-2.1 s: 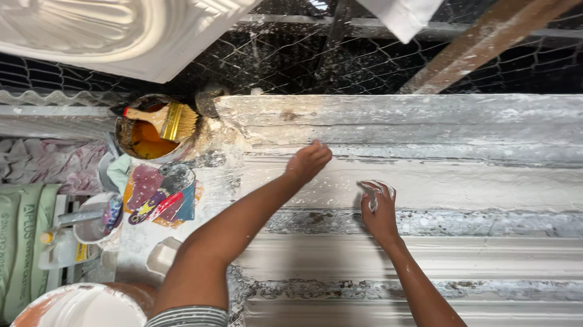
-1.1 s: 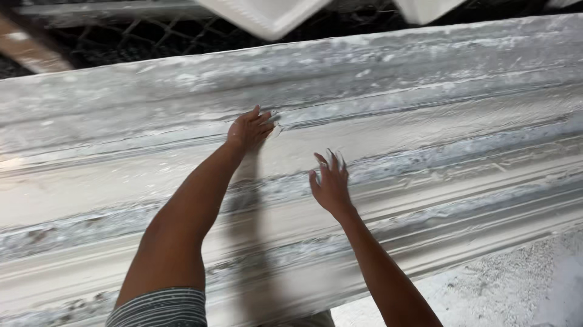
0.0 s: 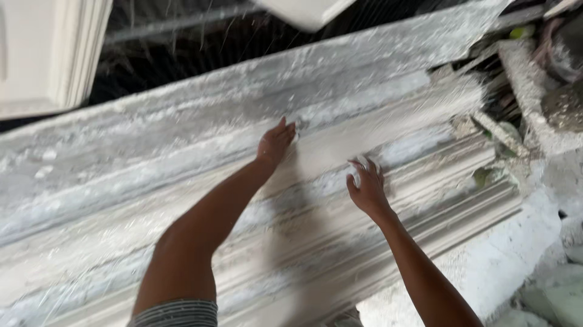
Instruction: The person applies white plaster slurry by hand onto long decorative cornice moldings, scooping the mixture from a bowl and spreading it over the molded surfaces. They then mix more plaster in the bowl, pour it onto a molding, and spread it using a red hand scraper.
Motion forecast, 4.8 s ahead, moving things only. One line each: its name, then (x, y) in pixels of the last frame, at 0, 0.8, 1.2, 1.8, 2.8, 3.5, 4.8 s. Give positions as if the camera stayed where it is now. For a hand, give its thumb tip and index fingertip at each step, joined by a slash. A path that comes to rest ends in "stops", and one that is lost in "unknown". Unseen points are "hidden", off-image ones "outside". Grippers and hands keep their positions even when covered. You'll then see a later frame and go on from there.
left hand: (276, 146)/(297, 130) (335, 125)/(345, 112) (340, 126)/(350, 114) (342, 127)/(357, 118) (427, 100)/(446, 82) (438, 100)/(450, 88) (381, 150)/(366, 138)
right hand: (348, 176)/(350, 161) (451, 132)/(451, 120) (468, 131)/(468, 121) (451, 112)/(453, 105) (450, 111)/(452, 104) (451, 101)/(449, 94) (382, 125)/(379, 106)

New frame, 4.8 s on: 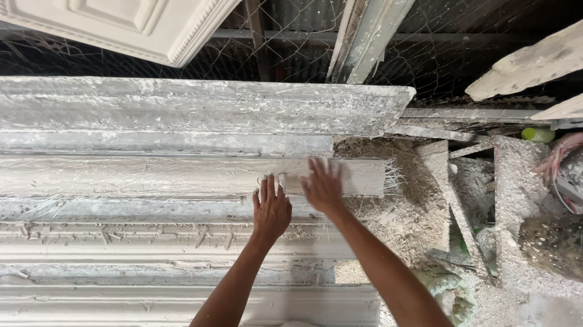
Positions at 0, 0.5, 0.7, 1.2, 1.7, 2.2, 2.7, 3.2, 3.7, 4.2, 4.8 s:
left hand: (287, 201)/(278, 184) (310, 180)/(314, 169) (314, 167)/(320, 157) (315, 171)/(330, 161) (373, 186)/(376, 170) (390, 195)/(391, 182) (363, 186)/(364, 185) (288, 179)/(280, 174) (363, 198)/(358, 177) (379, 196)/(376, 175) (351, 204)/(345, 192)
right hand: (301, 178)/(311, 159) (374, 163)/(377, 156) (337, 166)/(337, 156) (346, 172)/(348, 168) (387, 156)/(385, 159) (398, 192)/(393, 193) (384, 190)/(385, 175) (371, 187)/(364, 169) (411, 190)/(417, 182) (423, 196)/(433, 178) (368, 175)/(360, 159)

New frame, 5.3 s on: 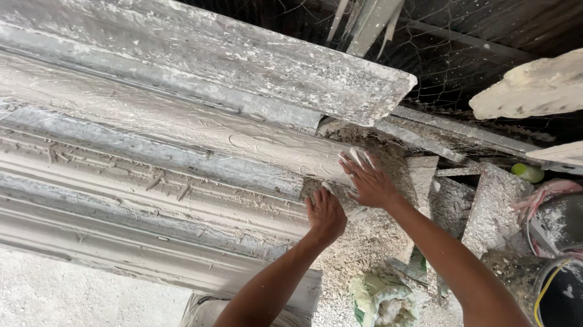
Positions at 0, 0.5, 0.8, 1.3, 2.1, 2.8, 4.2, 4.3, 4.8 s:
left hand: (335, 214)/(328, 199) (314, 199)/(301, 183) (287, 185)/(279, 174) (297, 193)/(282, 174) (243, 173)/(232, 159) (153, 140)/(142, 130) (58, 107)/(52, 100) (40, 100)/(35, 93) outside
right hand: (345, 191)/(344, 159) (304, 172)/(292, 147) (274, 156)/(268, 126) (313, 177)/(307, 149) (243, 153)/(228, 128) (131, 124)/(114, 94) (33, 88)/(17, 57) (17, 84)/outside outside

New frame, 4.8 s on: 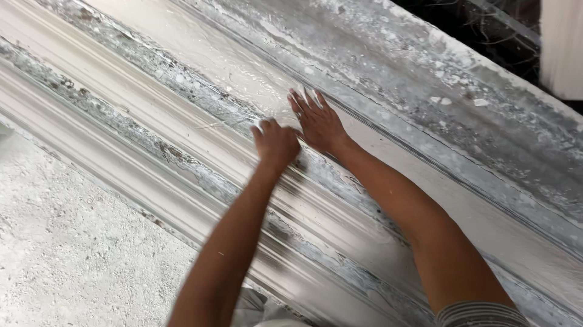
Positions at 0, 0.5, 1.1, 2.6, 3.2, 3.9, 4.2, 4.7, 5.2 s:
left hand: (291, 135)/(285, 134) (306, 163)/(306, 148) (224, 112)/(219, 93) outside (179, 62)/(175, 56) (365, 217)/(354, 201) (415, 282)/(404, 264) outside outside
right hand: (289, 129)/(288, 93) (339, 163)/(338, 132) (232, 88)/(227, 57) outside (238, 78)/(256, 57) (441, 200)/(456, 179) (513, 244)/(527, 225) outside outside

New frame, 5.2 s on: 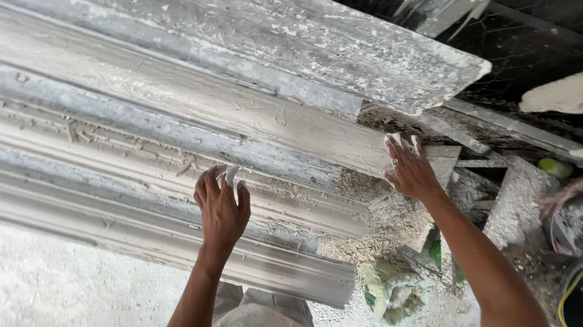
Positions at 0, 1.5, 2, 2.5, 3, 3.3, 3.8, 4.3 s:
left hand: (241, 186)/(230, 169) outside outside outside outside outside outside outside
right hand: (384, 171)/(388, 139) outside outside outside outside outside outside outside

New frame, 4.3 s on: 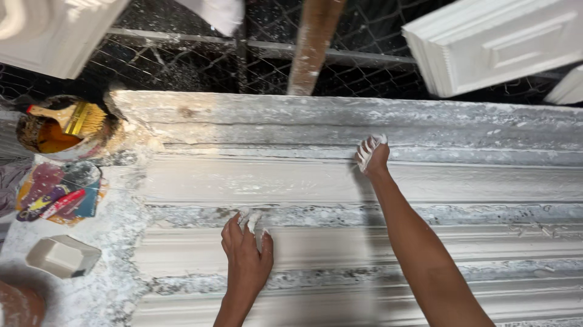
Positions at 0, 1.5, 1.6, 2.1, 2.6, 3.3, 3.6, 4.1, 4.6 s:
small thin wire loop: hidden outside outside outside outside (346, 228) (270, 224) (181, 177) (173, 178)
left hand: (267, 235)/(255, 227) (384, 214)/(382, 196) (387, 215)/(386, 197) (397, 219)/(396, 200) (393, 223)/(387, 204) (353, 242)/(339, 240) (266, 229)/(263, 227) (160, 175)/(163, 178) (163, 177)/(163, 183)
right hand: (379, 131)/(369, 137) outside outside outside outside (351, 236)/(344, 218) (275, 228)/(272, 210) (200, 193)/(200, 174) (184, 193)/(190, 179)

